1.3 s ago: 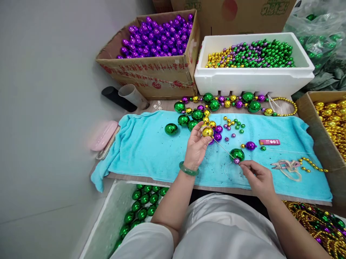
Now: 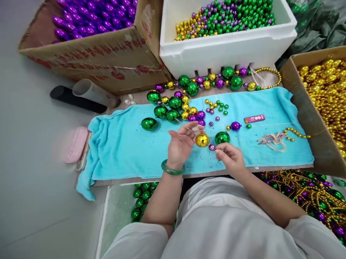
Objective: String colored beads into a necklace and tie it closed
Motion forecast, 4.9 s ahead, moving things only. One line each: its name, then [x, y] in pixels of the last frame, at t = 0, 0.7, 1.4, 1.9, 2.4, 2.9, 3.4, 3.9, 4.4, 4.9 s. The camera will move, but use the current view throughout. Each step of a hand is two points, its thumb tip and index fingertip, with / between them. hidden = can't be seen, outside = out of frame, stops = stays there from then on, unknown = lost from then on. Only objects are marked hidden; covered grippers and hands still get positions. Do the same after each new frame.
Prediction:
long beading needle: [194, 134] [195, 142] [208, 134] [220, 121] [216, 123] [220, 115] [213, 127] [205, 134] stops
small lilac bead: [212, 147] [215, 150] [226, 146] [235, 137] [230, 137] [234, 134] [229, 142] [222, 146] stops
large gold bead: [202, 140] [204, 146] [216, 140] [227, 128] [222, 130] [228, 125] [221, 135] [214, 140] stops
small green bead: hidden hidden hidden [201, 103] [198, 105] [222, 117] [213, 128] [206, 134] [204, 136] [207, 137]
large purple bead: hidden hidden hidden hidden hidden [194, 127] [190, 130] [183, 124] [186, 128] [186, 132]
left hand: [180, 127]/[196, 123] [204, 115]/[208, 114] [228, 114]/[228, 114] [199, 102]/[204, 99] [196, 105]/[200, 103] [198, 120]/[197, 120] [193, 127]/[191, 122] [178, 122]/[183, 117] [189, 131]/[184, 115] [192, 138]/[182, 115]
right hand: [218, 150]/[216, 152] [221, 152]/[219, 154] [231, 150]/[229, 151] [240, 141]/[238, 142] [234, 141]/[233, 142] [238, 138]/[236, 139] [233, 145]/[231, 147] [227, 149]/[226, 151] [225, 148]/[224, 150] [225, 148]/[224, 149]

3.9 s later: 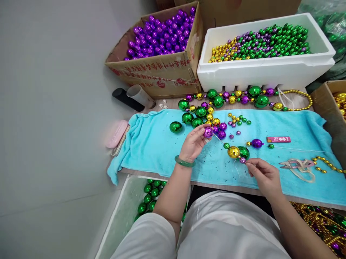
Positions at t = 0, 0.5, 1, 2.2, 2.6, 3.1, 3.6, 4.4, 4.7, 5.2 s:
long beading needle: [225, 145] [224, 146] [225, 147] [219, 149] [211, 146] [196, 141] [199, 134] [211, 101] [269, 110] [277, 123]
small lilac bead: [242, 160] [240, 159] [241, 159] [233, 160] [226, 157] [215, 152] hidden hidden [214, 143] [228, 145]
large gold bead: [234, 153] [232, 152] [234, 153] [227, 155] [219, 152] [210, 148] [199, 155] [216, 149] [219, 142] [221, 142]
small green bead: [227, 145] [225, 146] [228, 148] [224, 149] [218, 146] [210, 143] hidden hidden hidden [213, 143]
large purple bead: [208, 132] [212, 137] [213, 140] [200, 144] [192, 144] [198, 139] [198, 150] [210, 145] [210, 144] [212, 149]
thin white thread: [238, 169] [237, 169] [237, 171] hidden hidden hidden hidden hidden hidden [227, 161]
left hand: [205, 130]/[209, 126] [215, 140]/[211, 124] [218, 146]/[212, 125] [203, 151]/[199, 128] [194, 150]/[193, 135] [190, 135]/[194, 132] [187, 134]/[192, 132] [214, 147]/[215, 142] [214, 144]/[218, 141] [224, 119]/[226, 118]
right hand: [247, 165]/[246, 166] [245, 163]/[243, 164] [244, 163]/[243, 164] [234, 163]/[234, 164] [226, 160]/[226, 162] [213, 156]/[215, 146] [202, 145]/[201, 145] [211, 124]/[215, 127] [271, 125]/[272, 126] [271, 150]/[271, 147]

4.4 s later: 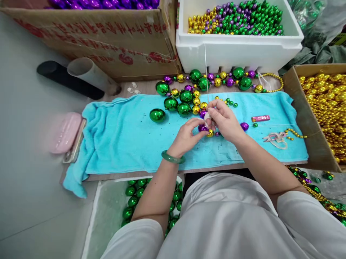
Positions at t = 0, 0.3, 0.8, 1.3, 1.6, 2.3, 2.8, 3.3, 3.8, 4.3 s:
long beading needle: [207, 76] [269, 83] [265, 101] [238, 108] [232, 110] [230, 109] [233, 97] [217, 117] [208, 127] [208, 130]
small lilac bead: hidden [204, 128] [219, 128] stops
large gold bead: [210, 133] [210, 127] stops
small gold bead: hidden hidden hidden [222, 89] [220, 89] [219, 91] [243, 118] [231, 130] [226, 138] [225, 138]
large green bead: [157, 115] [157, 115] [157, 115] [157, 115] [157, 115] [157, 115] [160, 114] [163, 112] [174, 114] [182, 119]
left hand: [208, 132]/[209, 126] [205, 129]/[209, 126] [214, 102]/[215, 100] [222, 89]/[223, 87] [220, 90]/[221, 87] [218, 95]/[215, 80] [173, 104]/[167, 98] [164, 110]/[163, 107] [162, 107]/[180, 109] [171, 112]/[186, 113]
right hand: [209, 104]/[211, 108] [273, 98]/[269, 101] [261, 126]/[260, 124] [252, 131]/[248, 130] [248, 132]/[244, 131] [244, 126]/[242, 126] [244, 125]/[244, 125] [235, 134]/[233, 136] [232, 142]/[230, 144] [231, 143]/[229, 144]

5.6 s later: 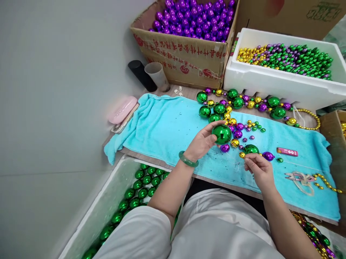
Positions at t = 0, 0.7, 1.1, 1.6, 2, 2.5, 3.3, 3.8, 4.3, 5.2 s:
long beading needle: [234, 146] [229, 143] [213, 132] [224, 129] [251, 133] [298, 139] [272, 133] [250, 142] [245, 144] [260, 131]
small gold bead: [243, 155] [241, 153] [230, 151] hidden hidden hidden hidden hidden hidden hidden
large green bead: [222, 134] [232, 147] [227, 146] [244, 155] [238, 158] [221, 134] [229, 135] stops
small lilac bead: hidden hidden hidden hidden hidden hidden hidden [238, 118] [235, 118] [265, 154]
thin white thread: hidden hidden hidden hidden hidden [261, 158] [252, 159] [238, 157] [235, 157] [238, 152]
left hand: [217, 136]/[225, 123] [230, 148]/[237, 134] [220, 131]/[225, 133] [230, 127]/[236, 131] [234, 167]/[238, 150] [220, 142]/[219, 125] [251, 138]/[249, 140] [235, 116]/[240, 114] [233, 119]/[234, 115] [233, 117]/[237, 116]
right hand: [245, 159]/[244, 161] [242, 157]/[242, 157] [232, 157]/[230, 152] [229, 147]/[227, 148] [256, 146]/[250, 147] [303, 166]/[297, 162] [277, 166]/[274, 163] [264, 166]/[262, 165] [260, 166]/[256, 166] [267, 159]/[264, 158]

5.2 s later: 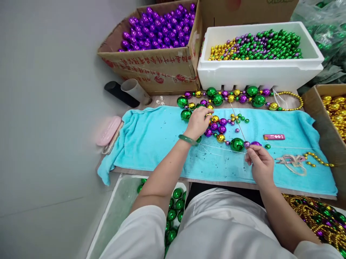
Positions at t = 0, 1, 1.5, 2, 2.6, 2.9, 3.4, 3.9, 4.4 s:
long beading needle: [238, 124] [228, 132] [226, 136] [225, 139] [223, 140] [224, 141] [223, 135] [224, 141] [232, 132]
small lilac bead: [247, 145] [241, 148] [242, 149] [237, 150] [236, 150] [236, 150] [236, 147] [236, 154] [244, 149]
large gold bead: [210, 109] [205, 113] [205, 118] [207, 126] [205, 127] [206, 130] [230, 140] [229, 148] [237, 140]
left hand: [211, 116]/[215, 114] [201, 109]/[205, 106] [205, 118]/[207, 109] [205, 128]/[207, 119] [202, 130]/[206, 121] [204, 135]/[206, 122] [221, 142]/[228, 130] [240, 123]/[241, 124] [216, 112]/[221, 107]
right hand: [249, 150]/[247, 149] [245, 153]/[243, 153] [245, 154]/[243, 154] [240, 154]/[239, 155] [239, 155]/[238, 155] [239, 154]/[238, 154] [240, 151]/[238, 152] [240, 158]/[238, 158] [247, 154]/[245, 154]

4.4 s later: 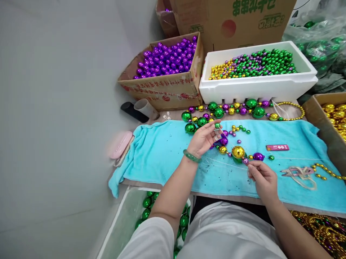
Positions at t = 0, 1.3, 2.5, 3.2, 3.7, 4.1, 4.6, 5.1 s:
long beading needle: [233, 145] [239, 136] [228, 148] [226, 147] [226, 152] [226, 152] [218, 146] [232, 147]
small lilac bead: [245, 161] [246, 159] [244, 161] [243, 162] [241, 163] [240, 164] [232, 167] hidden
large gold bead: [238, 153] [243, 151] [236, 155] [235, 155] [233, 156] [232, 158] [228, 160] [229, 173]
small green bead: [217, 126] [241, 143] [229, 148] [228, 149] [226, 151] [225, 152] [224, 154] hidden
large purple bead: hidden hidden [206, 133] [202, 135] [208, 140] [209, 143] [219, 147] [229, 166]
left hand: [216, 126]/[220, 121] [226, 153]/[226, 142] [209, 138]/[206, 127] [204, 136]/[198, 125] [209, 144]/[203, 126] [211, 149]/[205, 128] [217, 142]/[216, 143] [238, 143]/[237, 144]
right hand: [249, 166]/[247, 167] [246, 164]/[247, 162] [248, 166]/[246, 166] [247, 166]/[246, 167] [245, 166]/[244, 168] [243, 167]/[243, 168] [235, 170]/[236, 167] [233, 161]/[230, 159]

